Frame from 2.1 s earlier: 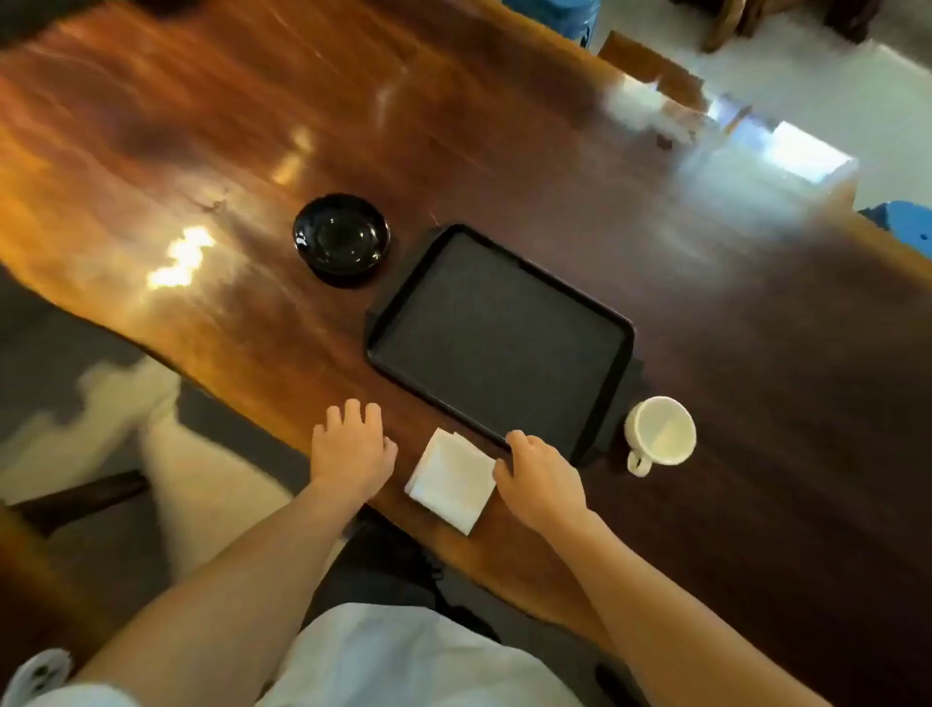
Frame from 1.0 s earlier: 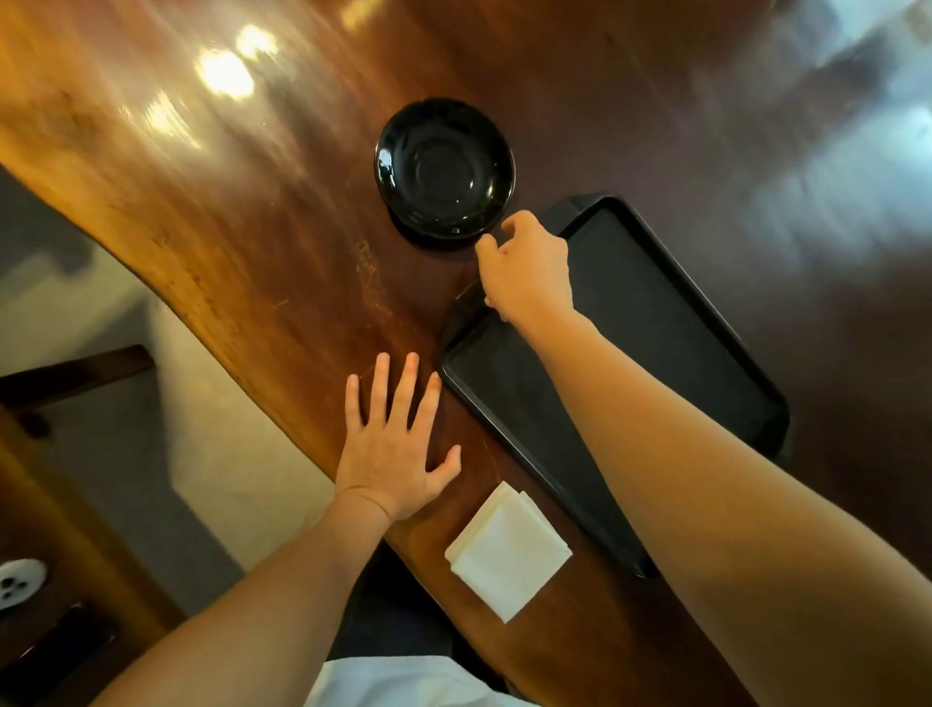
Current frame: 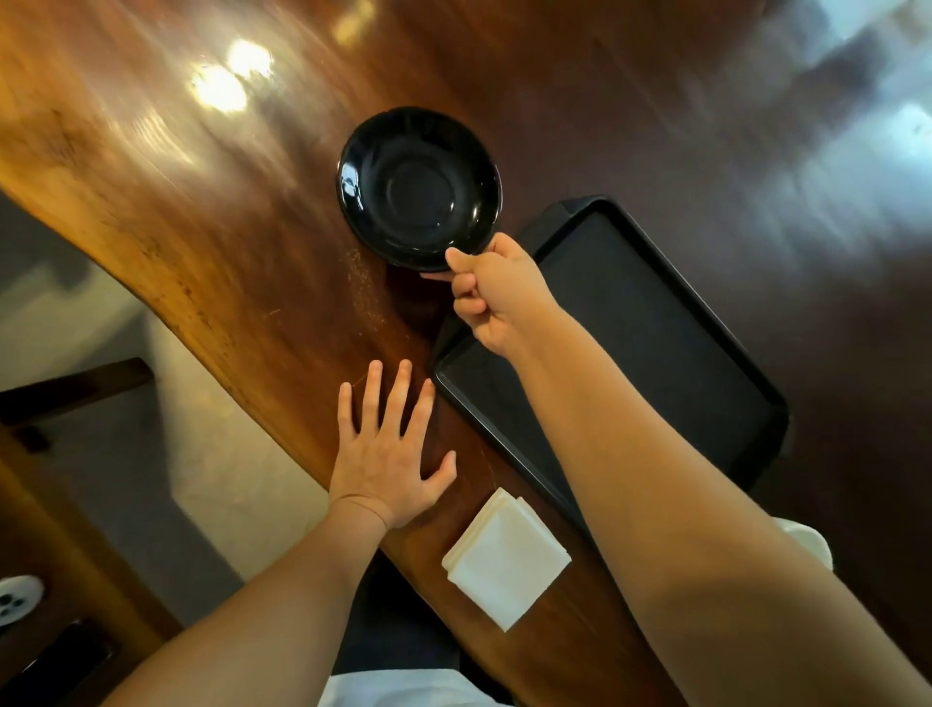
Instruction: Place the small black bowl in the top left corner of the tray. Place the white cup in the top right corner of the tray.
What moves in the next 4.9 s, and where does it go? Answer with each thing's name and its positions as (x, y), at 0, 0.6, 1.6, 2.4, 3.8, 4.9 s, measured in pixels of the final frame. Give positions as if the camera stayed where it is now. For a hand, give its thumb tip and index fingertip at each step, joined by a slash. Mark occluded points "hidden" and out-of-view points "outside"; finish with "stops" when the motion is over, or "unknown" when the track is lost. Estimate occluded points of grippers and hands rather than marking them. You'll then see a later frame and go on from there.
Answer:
small black bowl: (419, 189) (552, 264) (619, 298) (610, 295) stops
white cup: (805, 544) (805, 544) (805, 544) (805, 544) (792, 567) (842, 502)
right hand: (453, 262)/(455, 248) (560, 336)/(567, 332) (602, 356)/(601, 342) (613, 417)/(609, 410) (764, 588)/(738, 585) (808, 527)/(767, 513)

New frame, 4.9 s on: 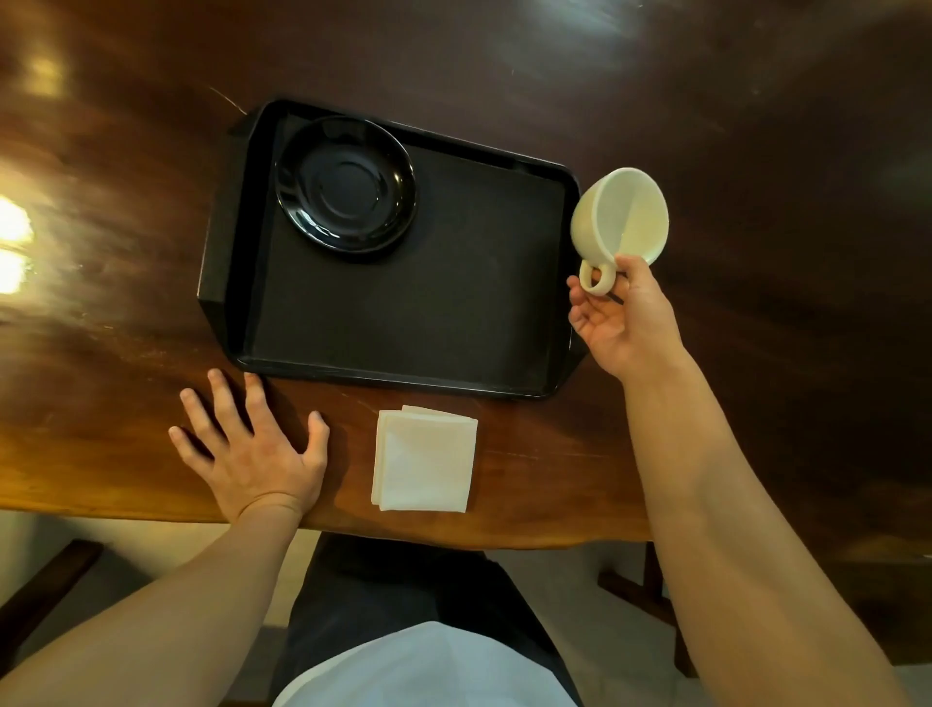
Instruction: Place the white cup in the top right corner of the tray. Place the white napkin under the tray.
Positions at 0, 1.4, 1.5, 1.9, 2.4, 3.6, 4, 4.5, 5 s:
white cup: (622, 220) (517, 208) (516, 209) (517, 210) (517, 210) (517, 210) (517, 210) (518, 209) (555, 189)
folded white napkin: (425, 459) (425, 459) (425, 459) (425, 459) (425, 459) (432, 318) stops
right hand: (609, 259)/(590, 271) (505, 245)/(498, 260) (503, 245)/(497, 260) (499, 303)/(496, 294) (417, 464)/(456, 395) (457, 286)/(453, 286) (511, 275)/(512, 278) (501, 263)/(490, 272) (538, 237)/(528, 250)

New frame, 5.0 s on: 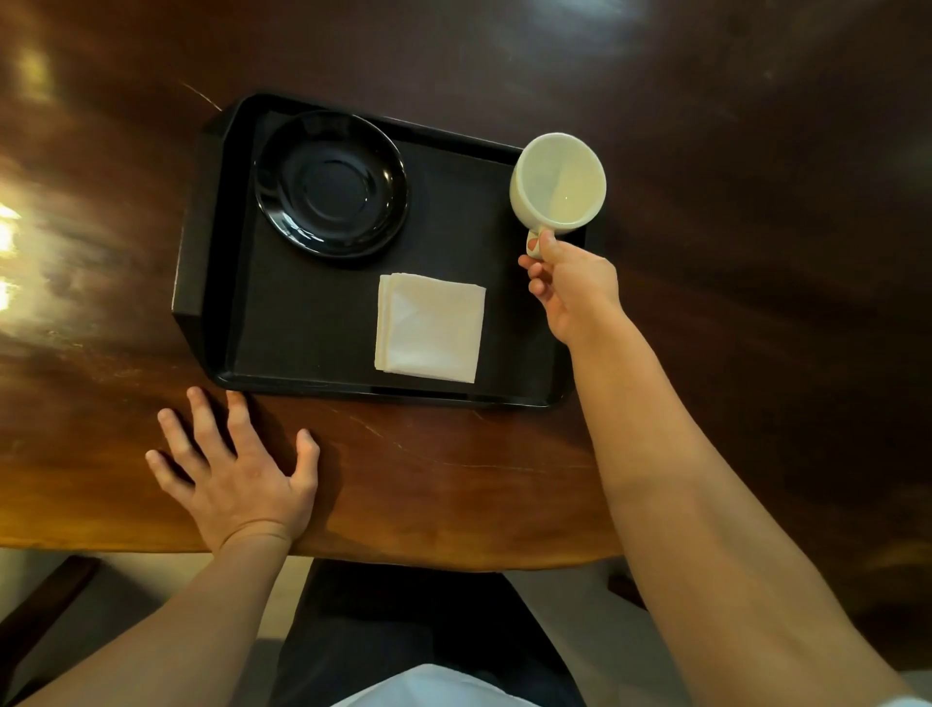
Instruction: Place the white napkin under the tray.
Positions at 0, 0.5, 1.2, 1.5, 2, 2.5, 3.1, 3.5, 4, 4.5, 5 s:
small black bowl: (331, 185) (331, 185) (331, 185) (331, 185) (312, 167) stops
right hand: (540, 237)/(529, 250) (553, 235)/(548, 243) (399, 258)/(390, 269) (379, 239)/(377, 250) (366, 229)/(388, 222) (397, 226)/(395, 220) (468, 305)/(459, 290) (472, 304)/(465, 293) (492, 319)/(491, 304) (493, 337)/(492, 318) (517, 360)/(519, 349)

